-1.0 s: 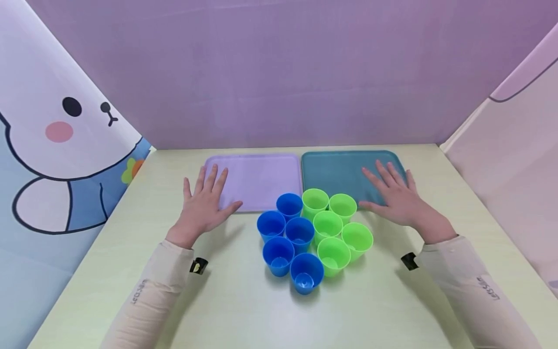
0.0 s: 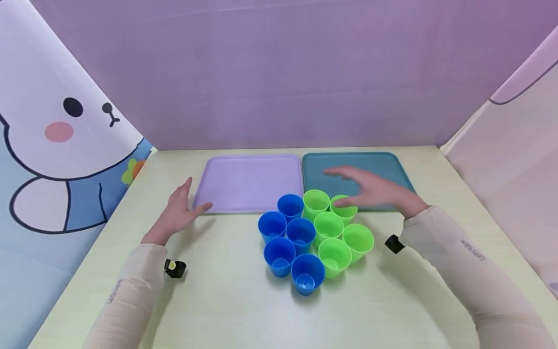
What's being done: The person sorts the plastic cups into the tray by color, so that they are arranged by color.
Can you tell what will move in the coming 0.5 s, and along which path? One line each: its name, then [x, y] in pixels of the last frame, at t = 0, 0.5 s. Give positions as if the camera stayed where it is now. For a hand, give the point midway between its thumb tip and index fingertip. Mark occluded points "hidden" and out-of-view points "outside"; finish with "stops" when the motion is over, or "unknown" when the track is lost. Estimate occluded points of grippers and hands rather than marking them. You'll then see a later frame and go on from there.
right hand: [327, 188] [302, 190]

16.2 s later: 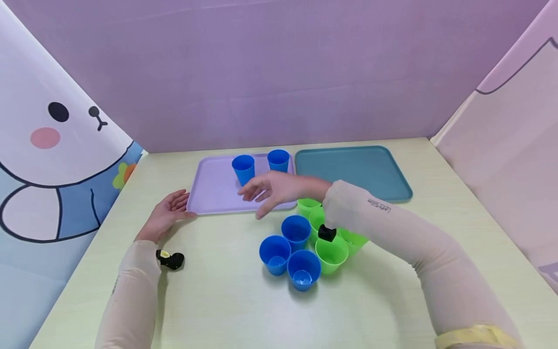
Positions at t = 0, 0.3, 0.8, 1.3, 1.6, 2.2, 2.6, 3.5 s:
blue plastic cup: [275, 255] [275, 255] [275, 255] [274, 255] [272, 255] [266, 250] [256, 235] [225, 202]
right hand: [245, 205] [250, 226] [262, 250] [265, 260] [266, 260] [259, 252] [247, 235] [215, 197]

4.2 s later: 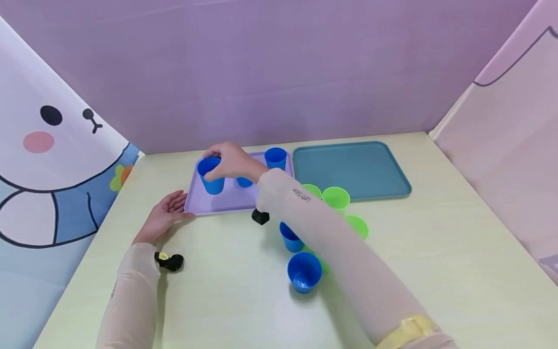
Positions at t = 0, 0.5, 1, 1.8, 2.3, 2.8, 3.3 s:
right hand: [201, 168] [200, 171] [201, 175] [197, 172] [201, 164] [215, 164] [226, 180]

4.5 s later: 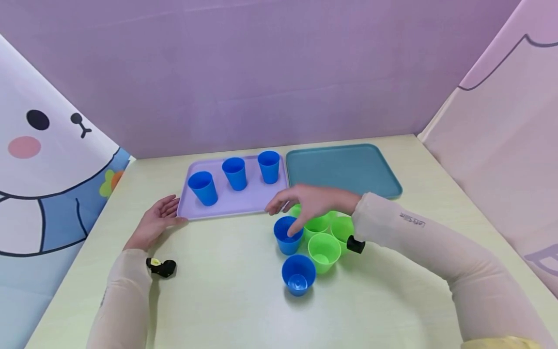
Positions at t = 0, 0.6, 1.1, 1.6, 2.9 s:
blue plastic cup: [289, 236] [288, 236] [286, 236] [281, 227] [244, 191]
right hand: [274, 223] [281, 235] [281, 235] [275, 226] [236, 185]

